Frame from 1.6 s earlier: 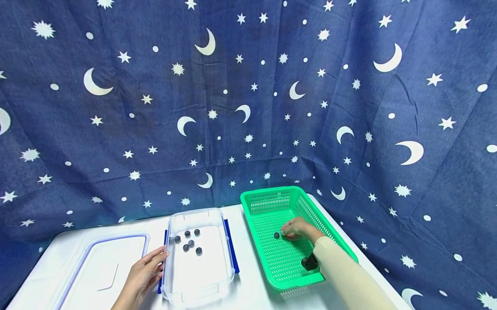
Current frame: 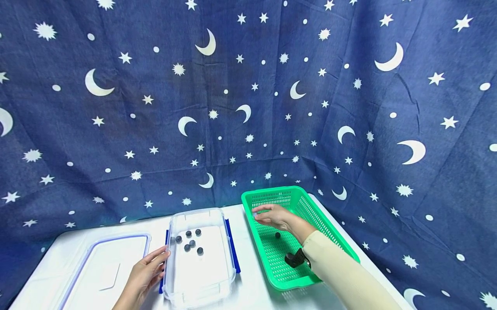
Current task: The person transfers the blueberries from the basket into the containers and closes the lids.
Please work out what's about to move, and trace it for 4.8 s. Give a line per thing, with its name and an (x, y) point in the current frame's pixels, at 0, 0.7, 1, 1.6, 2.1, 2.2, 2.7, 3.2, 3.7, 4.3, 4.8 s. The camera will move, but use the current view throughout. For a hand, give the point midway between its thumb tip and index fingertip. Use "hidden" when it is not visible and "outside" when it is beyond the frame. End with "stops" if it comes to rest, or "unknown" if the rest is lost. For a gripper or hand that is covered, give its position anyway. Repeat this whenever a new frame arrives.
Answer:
blueberry: (256, 214) (239, 208) (229, 210) (205, 219) (196, 226) (197, 229) (198, 234) (199, 240) stops
right hand: (255, 216) (238, 209) (228, 211) (204, 221) (194, 228) (195, 231) (199, 241) (201, 224) (266, 212) (280, 234) (279, 238)

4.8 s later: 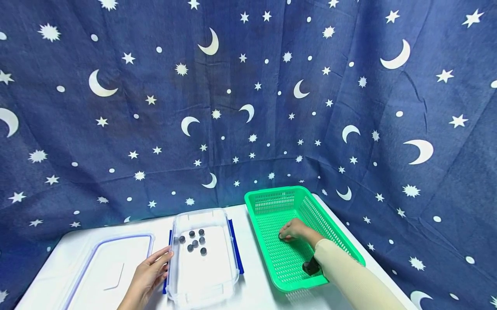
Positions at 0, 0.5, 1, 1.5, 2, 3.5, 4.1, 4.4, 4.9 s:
blueberry: (281, 236) (276, 235) (271, 225) (265, 219) (258, 213) (207, 225) (199, 241) (199, 245) (197, 247)
right hand: (283, 239) (276, 236) (272, 226) (266, 218) (258, 212) (206, 226) (199, 242) (199, 243) (221, 214)

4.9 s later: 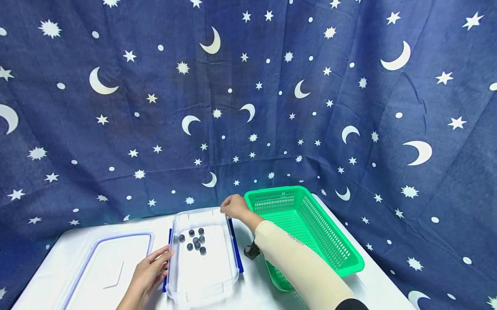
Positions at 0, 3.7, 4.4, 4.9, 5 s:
clear plastic lid with blue rim: (107, 273) (106, 270) (110, 265) (116, 266) (118, 265)
left hand: (172, 250) outside (40, 309) (50, 286) (77, 286)
right hand: (221, 213) (152, 233) stops

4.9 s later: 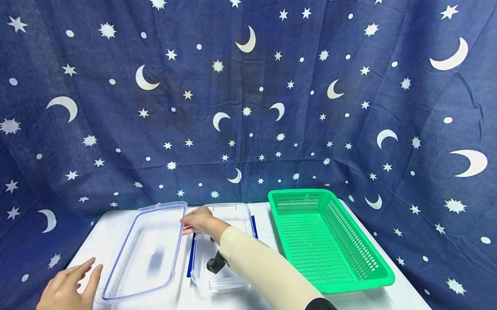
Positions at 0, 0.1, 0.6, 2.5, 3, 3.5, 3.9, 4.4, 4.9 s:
clear plastic lid with blue rim: (149, 249) (151, 249) (152, 248) (173, 236) (201, 233) (222, 234) (227, 236) stops
left hand: (97, 260) (119, 264) (174, 280) (138, 267) (168, 262) (188, 264) (194, 265) stops
right hand: (180, 224) (179, 224) (182, 222) (203, 211) (226, 208) (244, 211) (250, 216) (251, 219) (250, 220)

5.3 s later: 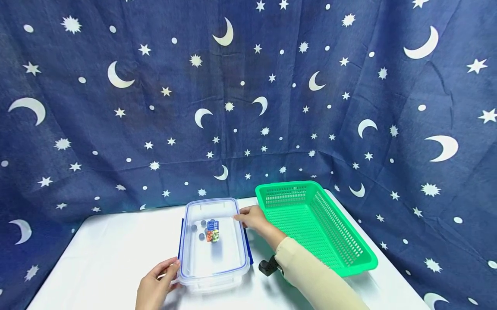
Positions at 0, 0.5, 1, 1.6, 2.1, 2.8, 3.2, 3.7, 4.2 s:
left hand: (179, 259) (185, 230) (178, 234) (180, 234) (183, 234) stops
right hand: (237, 215) (237, 218) (237, 217) (242, 221) (241, 226) stops

